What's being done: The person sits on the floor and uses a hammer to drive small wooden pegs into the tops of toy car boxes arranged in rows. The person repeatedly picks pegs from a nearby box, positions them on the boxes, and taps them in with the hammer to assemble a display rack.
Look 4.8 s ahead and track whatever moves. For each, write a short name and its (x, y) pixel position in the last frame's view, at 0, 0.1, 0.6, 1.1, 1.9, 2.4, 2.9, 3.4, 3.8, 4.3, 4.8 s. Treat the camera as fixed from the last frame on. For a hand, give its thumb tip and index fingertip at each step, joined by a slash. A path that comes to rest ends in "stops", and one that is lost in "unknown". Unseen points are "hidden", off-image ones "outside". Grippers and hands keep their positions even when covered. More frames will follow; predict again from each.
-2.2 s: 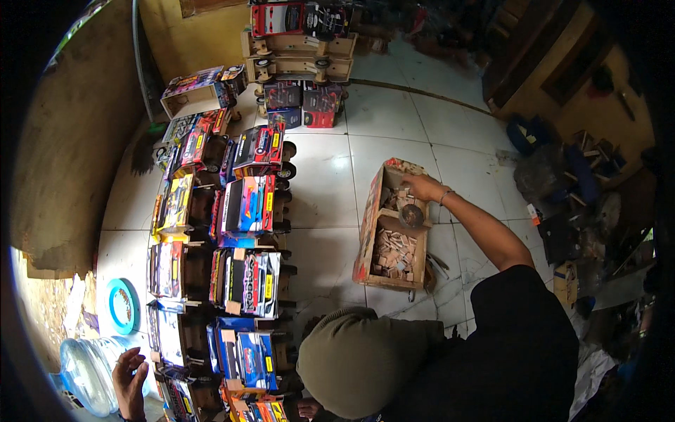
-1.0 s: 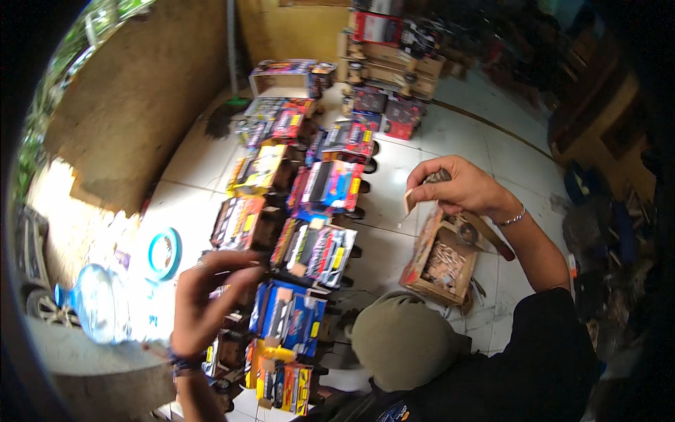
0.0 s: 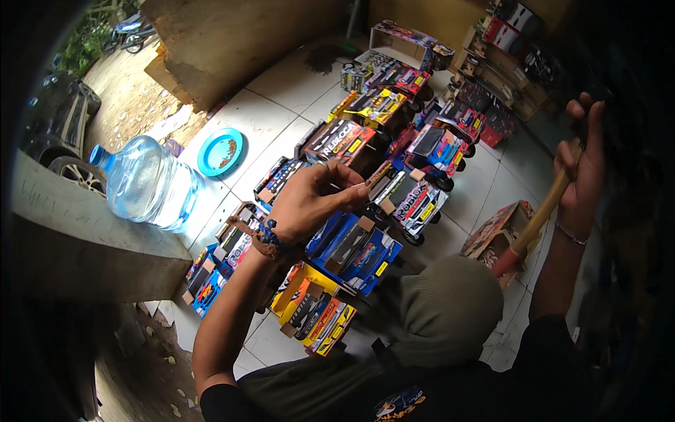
wooden-handled hammer: (546, 206) (545, 207) (521, 198) (499, 184) (393, 148) (378, 142) (379, 143) (495, 119) (517, 258) (514, 295) (518, 281)
small wooden peg with nail: (378, 175) (380, 175) (316, 145) (318, 147) (321, 146) (321, 145) (321, 146) hidden hidden hidden (313, 147)
left hand: (368, 190)/(362, 184) (368, 191)/(365, 184) (310, 145)/(305, 142) (316, 147)/(311, 147) (318, 145)/(314, 144) (320, 144)/(314, 143) (319, 145)/(315, 145) (310, 146)/(306, 144) (301, 142)/(300, 140) (300, 140)/(298, 140) (310, 121)/(307, 118)
right hand: (598, 112)/(574, 95) (596, 113)/(575, 97) (534, 177)/(514, 156) (497, 203)/(483, 180) (401, 163)/(395, 148) (391, 154)/(369, 121) (391, 158)/(369, 128) (481, 139)/(484, 115) (500, 251)/(503, 249) (487, 278)/(482, 269) (502, 273)/(506, 274)

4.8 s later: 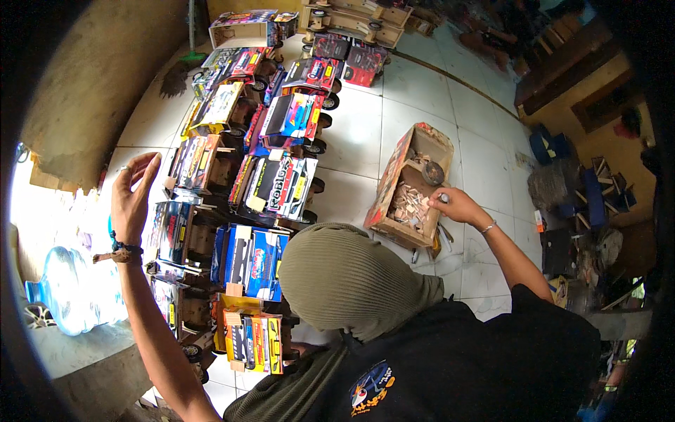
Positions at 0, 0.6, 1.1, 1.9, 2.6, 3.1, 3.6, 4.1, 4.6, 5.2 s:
wooden-handled hammer: (447, 203) (434, 189) (403, 160) (419, 171) (426, 207) (384, 172) (358, 161) (407, 131) (380, 152) (364, 132)
small wooden peg with nail: hidden (304, 196) (332, 186) (388, 184) hidden hidden hidden hidden hidden hidden
small wooden peg with nail: hidden hidden hidden hidden hidden (354, 191) (324, 181) (251, 161) (277, 134) (278, 134)
left hand: (156, 159)/(156, 156) (298, 186)/(314, 159) (323, 178)/(324, 153) (337, 187)/(313, 128) (342, 214)/(331, 167) (349, 204)/(335, 173) (312, 192)/(316, 166) (238, 155)/(243, 143) (273, 132)/(264, 133) (275, 132)/(270, 135)
right hand: (427, 203)/(431, 202) (338, 190)/(302, 175) (362, 183)/(338, 154) (400, 179)/(403, 181) (413, 215)/(414, 208) (362, 200)/(352, 188) (320, 197)/(325, 153) (412, 31)/(388, 43) (383, 151)/(356, 141) (364, 149)/(360, 124)

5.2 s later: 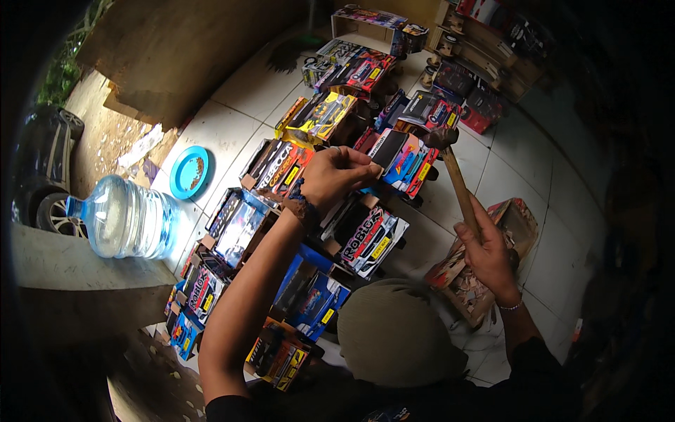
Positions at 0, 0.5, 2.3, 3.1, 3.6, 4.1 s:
wooden-handled hammer: (465, 206) (457, 195) (562, 230) (523, 270) (518, 240) hidden
left hand: (377, 170)/(371, 167) (382, 167)/(375, 165) (369, 165)/(361, 161) (353, 169)/(346, 158) (364, 165)/(360, 154) (437, 340)/(469, 300)
right hand: (458, 225)/(464, 193) (458, 220)/(460, 182) (559, 187)/(557, 174) (489, 237)/(499, 239) (503, 242)/(510, 235) (497, 230)/(501, 220)

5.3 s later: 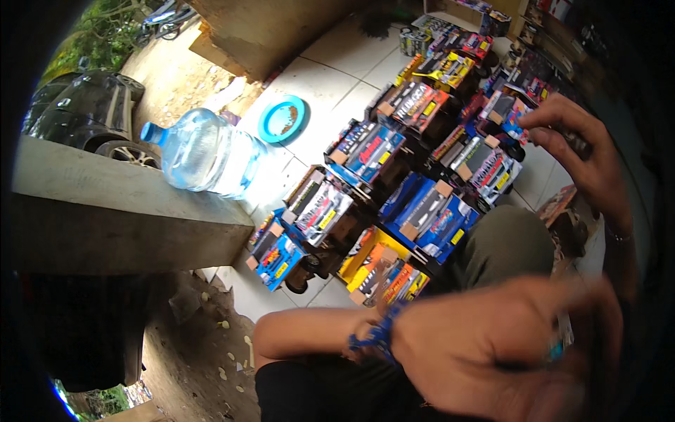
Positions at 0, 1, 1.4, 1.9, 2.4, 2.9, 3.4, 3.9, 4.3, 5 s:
wooden-handled hammer: (575, 146) (580, 142) (578, 139) (576, 147) (567, 141) (528, 109) (435, 134) (429, 138) (426, 136) (424, 145)
small wooden peg with nail: (526, 131) (360, 95) (372, 107) (381, 117) (382, 118) (382, 118) (383, 120) hidden hidden hidden
left hand: (573, 385)/(605, 346) (372, 103)/(365, 86) (371, 103)/(374, 104) (380, 115)/(377, 117) stops
right hand: (539, 142)/(532, 129) (584, 32)/(561, 24) (579, 138)/(562, 113) (581, 155)/(565, 126) (575, 153)/(559, 122) (528, 135)/(525, 103) (453, 156)/(435, 114) (450, 158)/(425, 126) (446, 158)/(421, 125) (451, 165)/(424, 135)

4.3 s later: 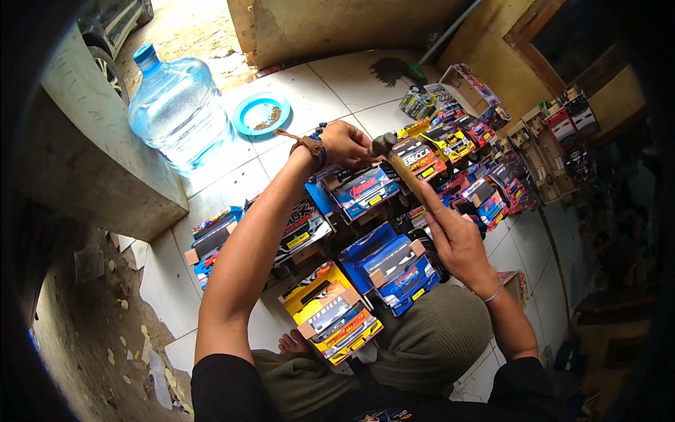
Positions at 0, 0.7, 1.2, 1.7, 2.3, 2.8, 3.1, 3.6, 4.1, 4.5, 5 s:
wooden-handled hammer: (422, 195) (413, 202) (514, 206) (524, 306) (518, 334) (504, 335) hidden hidden hidden (526, 308) (544, 324)
small wooden peg with nail: hidden hidden hidden (360, 148) (358, 150) (358, 145) (356, 144) (355, 147) (349, 150) (342, 153) (351, 155)
small wooden peg with nail: hidden hidden hidden hidden hidden hidden hidden hidden hidden (519, 296) (541, 278)
left hand: (374, 159)/(369, 157) (376, 157)/(371, 156) (371, 155)/(367, 153) (360, 144)/(357, 146) (356, 143)/(352, 145) (346, 144)/(345, 142) (344, 144)/(343, 142) (345, 144)/(344, 144) (344, 145)/(343, 144) (343, 138)/(342, 140) (352, 131)/(346, 132)
right hand: (429, 220)/(424, 185) (427, 228)/(418, 193) (497, 225)/(516, 195) (519, 293)/(519, 292) (506, 301)/(506, 301) (489, 305)/(490, 301) (485, 305)/(488, 302) (490, 302)/(496, 296) (495, 305)/(497, 303) (518, 300)/(522, 300) (542, 286)/(541, 281)

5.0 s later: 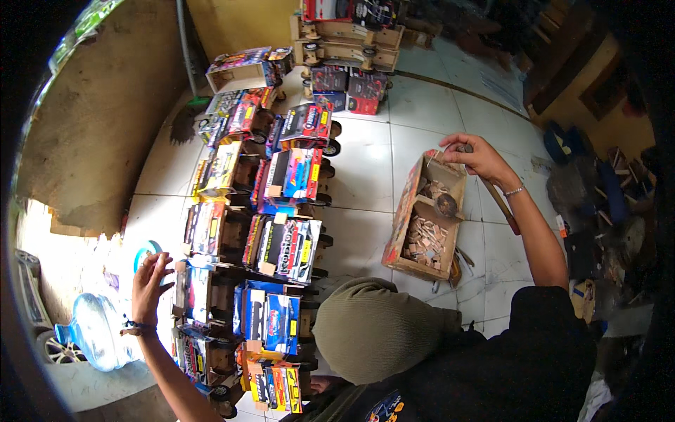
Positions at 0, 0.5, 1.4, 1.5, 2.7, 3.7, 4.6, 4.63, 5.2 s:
wooden-handled hammer: (489, 187) (338, 212) (367, 172) (357, 168) (260, 183) (247, 186) stops
small wooden peg with nail: (440, 151) (287, 241) (201, 199) (204, 199) (204, 200) (205, 199) (205, 201) (205, 201) hidden
left hand: (159, 259)/(164, 255) (266, 263)/(267, 224) (193, 205)/(199, 199) (197, 204)/(202, 200) stops
right hand: (446, 158)/(443, 152) (307, 241)/(297, 239) (364, 152)/(342, 140) (371, 177)/(340, 160) (273, 199)/(259, 174) (267, 193)/(234, 178) (268, 194)/(233, 180) (268, 196)/(233, 182) (275, 188)/(242, 182)

